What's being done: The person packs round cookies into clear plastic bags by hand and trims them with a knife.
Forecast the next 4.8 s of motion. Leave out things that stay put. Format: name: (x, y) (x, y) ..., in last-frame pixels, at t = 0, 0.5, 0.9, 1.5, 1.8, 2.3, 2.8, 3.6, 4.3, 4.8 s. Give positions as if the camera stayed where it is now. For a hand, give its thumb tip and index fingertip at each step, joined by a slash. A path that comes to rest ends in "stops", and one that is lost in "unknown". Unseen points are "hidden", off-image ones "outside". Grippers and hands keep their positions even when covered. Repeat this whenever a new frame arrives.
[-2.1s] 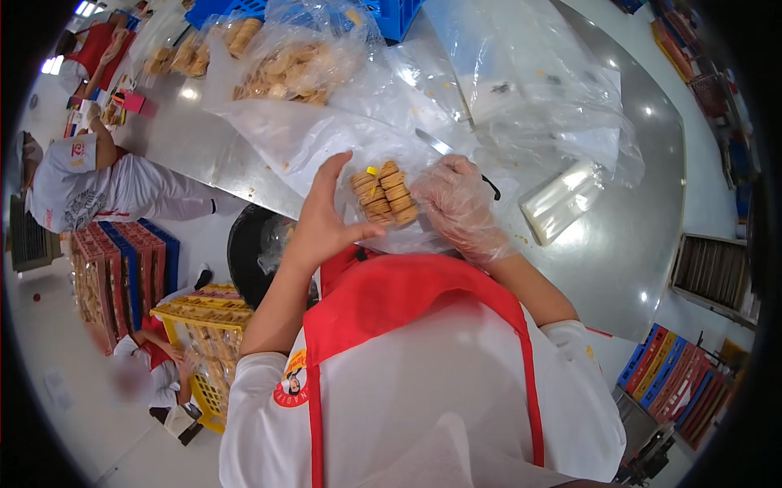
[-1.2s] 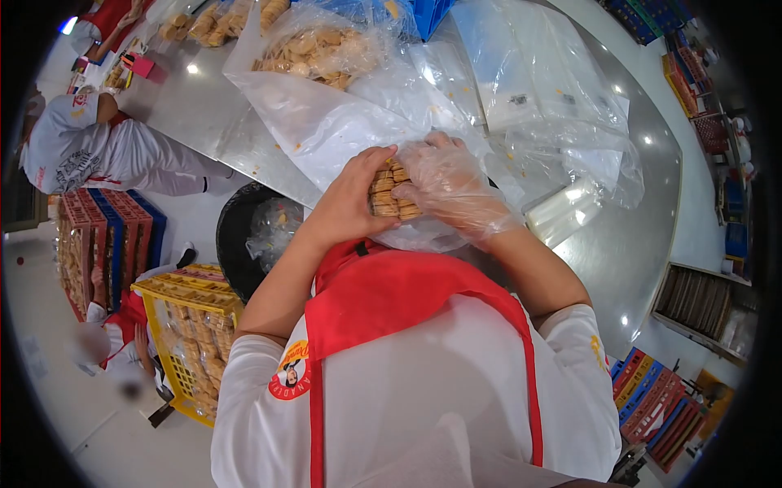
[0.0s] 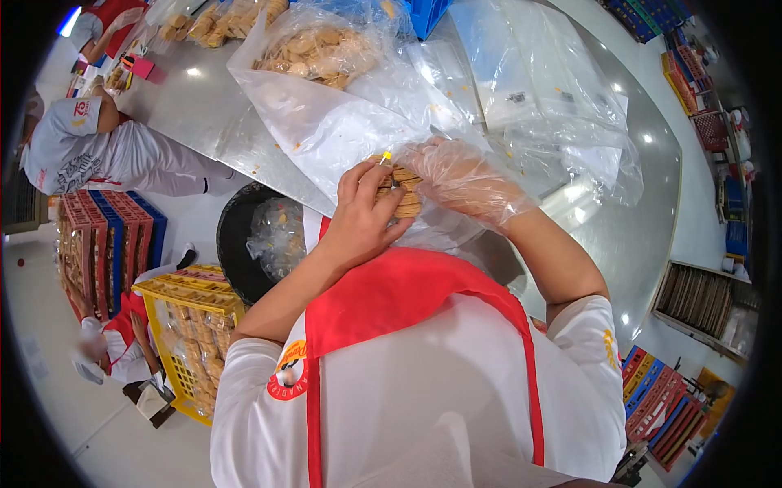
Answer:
clear cookie bag with yellow sticker: (390, 187) (389, 187) (385, 182) (370, 177) (369, 177) (371, 176) (371, 176) (375, 181) stops
stack of round cookies: (406, 178) (406, 178) (416, 183) (432, 145) (434, 151) (440, 162) (439, 155) stops
stack of round cookies: (408, 205) (409, 208) (401, 208) (386, 201) (386, 200) (387, 201) stops
left hand: (404, 222)/(403, 192) (405, 222)/(403, 195) (398, 218)/(396, 192) (383, 211)/(379, 187) (382, 211)/(378, 187) (383, 212)/(380, 188) (384, 212)/(381, 188) (388, 217)/(387, 196) (377, 223)/(351, 172) (376, 222)/(353, 172)
right hand: (423, 184)/(407, 162) (418, 180)/(407, 163) (427, 190)/(411, 155) (438, 158)/(431, 117) (441, 165)/(434, 130) (445, 181)/(445, 160) (436, 172)/(440, 150) (413, 200)/(401, 193) (400, 195)/(398, 196) (397, 219)/(391, 199)

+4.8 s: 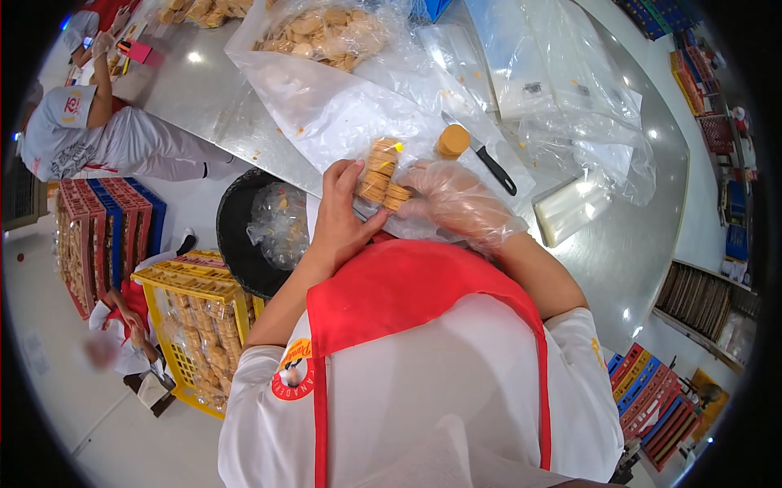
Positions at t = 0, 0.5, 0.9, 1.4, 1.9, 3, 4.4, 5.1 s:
stack of round cookies: (397, 196) (401, 191) (435, 182) (444, 213) (484, 180) (482, 197) (441, 210) (424, 199)
left hand: (384, 211)/(361, 160) (381, 208)/(361, 159) (371, 201)/(339, 150) (403, 233)/(402, 203) (372, 201)/(370, 184) (406, 230)/(407, 187) (438, 246)/(449, 182) (430, 228)/(429, 170)
right hand: (408, 210)/(401, 189) (411, 202)/(401, 175) (447, 209)/(455, 152) (457, 235)/(479, 174) (482, 196)/(491, 159) (486, 215)/(488, 171) (471, 212)/(447, 198) (527, 205)/(527, 200)

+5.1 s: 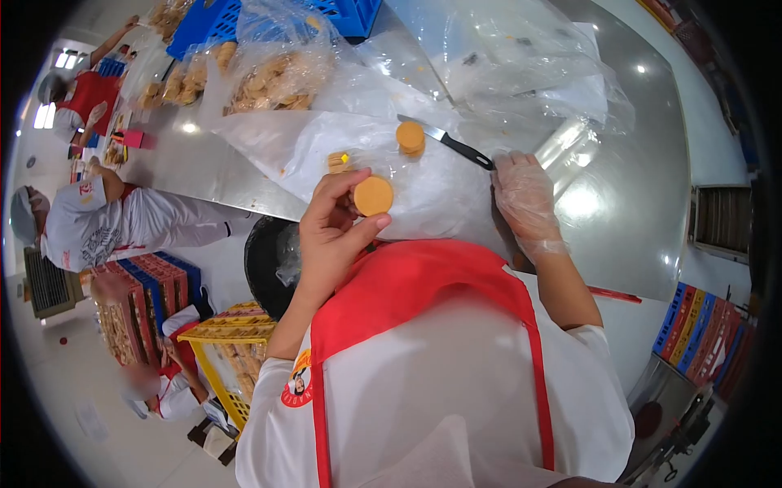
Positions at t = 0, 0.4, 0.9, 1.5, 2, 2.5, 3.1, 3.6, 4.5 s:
black-handled knife: (448, 142) (448, 141) (441, 147) (328, 197) (405, 123) (430, 111) hidden hidden hidden
stack of round cookies: (373, 196) (383, 195) (309, 209) (297, 193) (345, 125) (362, 109) (355, 121) (359, 134) (361, 130)
left hand: (389, 221)/(368, 170) (395, 221)/(373, 168) (329, 228)/(297, 187) (313, 212)/(284, 175) (358, 148)/(341, 104) (372, 130)/(360, 87) (365, 143)/(354, 102) (369, 156)/(358, 113) (369, 153)/(358, 110)
right hand: (502, 174)/(502, 169) (481, 161)/(478, 149) (474, 169)/(465, 147) (390, 195)/(364, 180) (446, 154)/(426, 129) (453, 140)/(442, 121) (435, 143)/(425, 124) (432, 152)/(424, 135) (433, 144)/(423, 126)

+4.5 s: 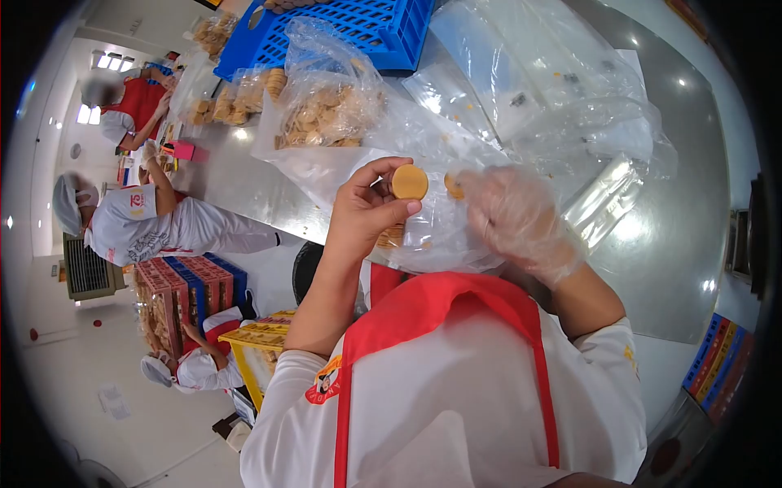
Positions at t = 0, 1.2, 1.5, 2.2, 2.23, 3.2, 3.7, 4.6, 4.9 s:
black-handled knife: hidden (481, 139) (448, 154) (482, 218) (478, 232) (503, 187) (510, 213) stops
stack of round cookies: (408, 183) (416, 178) (430, 190) (404, 203) (403, 202) (408, 212) (441, 233) (429, 236) (431, 230)
left hand: (415, 208)/(405, 162) (431, 203)/(404, 153) (438, 215)/(414, 170) (400, 225)/(390, 184) (400, 225)/(390, 184) (406, 236)/(391, 199) (432, 257)/(435, 228) (430, 258)/(421, 212) (425, 247)/(419, 210)
right hand: (477, 203)/(467, 185) (476, 159)/(468, 147) (446, 183)/(439, 170) (492, 232)/(486, 209) (489, 243)/(481, 222) (519, 204)/(516, 181) (448, 258)/(432, 207) (457, 259)/(435, 235) (439, 256)/(436, 221)

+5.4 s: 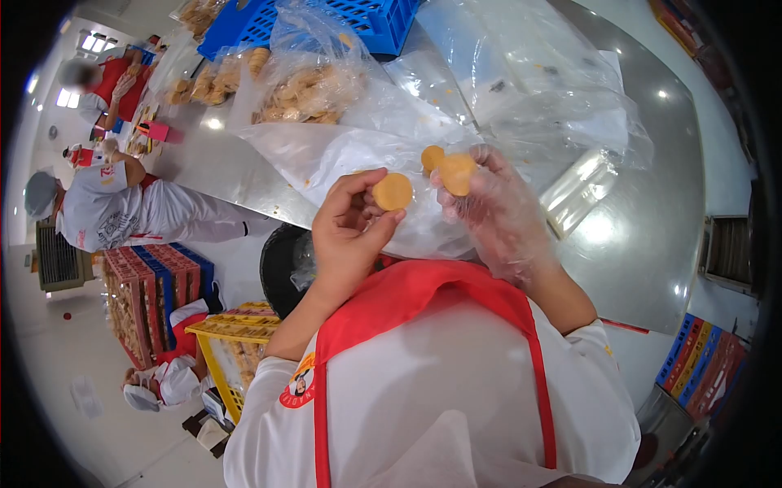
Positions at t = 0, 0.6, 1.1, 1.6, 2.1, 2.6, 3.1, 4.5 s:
stack of round cookies: (392, 192) (397, 196) (419, 202) (415, 206) (410, 205) (375, 209) (358, 214) (329, 207)
left hand: (400, 218)/(385, 173) (403, 219)/(389, 176) (413, 225)/(406, 182) (423, 233)/(413, 187) (420, 229)/(408, 186) (390, 225)/(375, 190) (371, 232)/(356, 197) (344, 230)/(312, 191)
right hand: (468, 177)/(460, 160) (479, 181)/(454, 169) (442, 189)/(428, 189) (433, 196)/(425, 189) (428, 211)/(423, 187) (386, 222)/(384, 191) (369, 224)/(376, 199) (507, 199)/(506, 186)

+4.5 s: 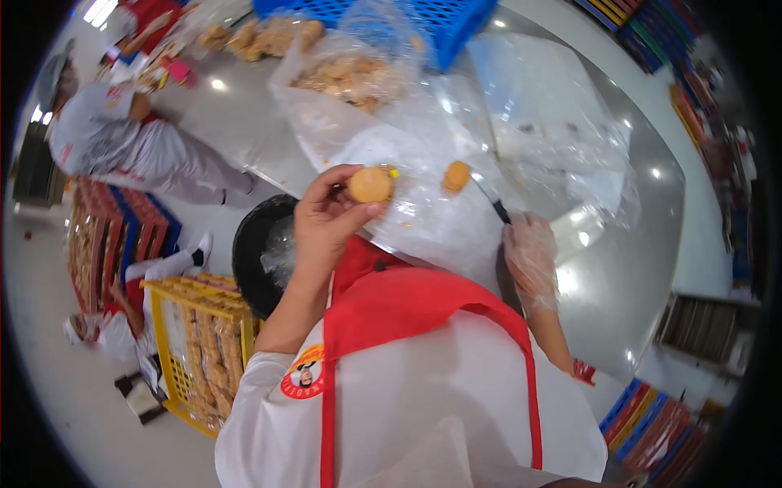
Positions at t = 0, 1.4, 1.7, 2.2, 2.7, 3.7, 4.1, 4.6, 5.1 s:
black-handled knife: (494, 200) (377, 266) (333, 279) (262, 296) (240, 302) (227, 328) (230, 325) (228, 335) (220, 337)
stack of round cookies: (369, 185) (309, 256) (284, 276) (235, 302) (221, 308) (210, 323) stops
left hand: (377, 212)/(356, 166) (322, 272)/(295, 242) (294, 289)/(273, 264) (243, 310)/(229, 290) (228, 317)/(217, 299) (217, 332)/(206, 315) stops
right hand: (512, 225)/(514, 214) (411, 271)/(390, 254) (364, 281)/(341, 266) (292, 298)/(276, 289) (270, 307)/(253, 298) (251, 322)/(241, 315) (255, 324)/(243, 316) (250, 335)/(249, 324) (244, 336)/(236, 328)

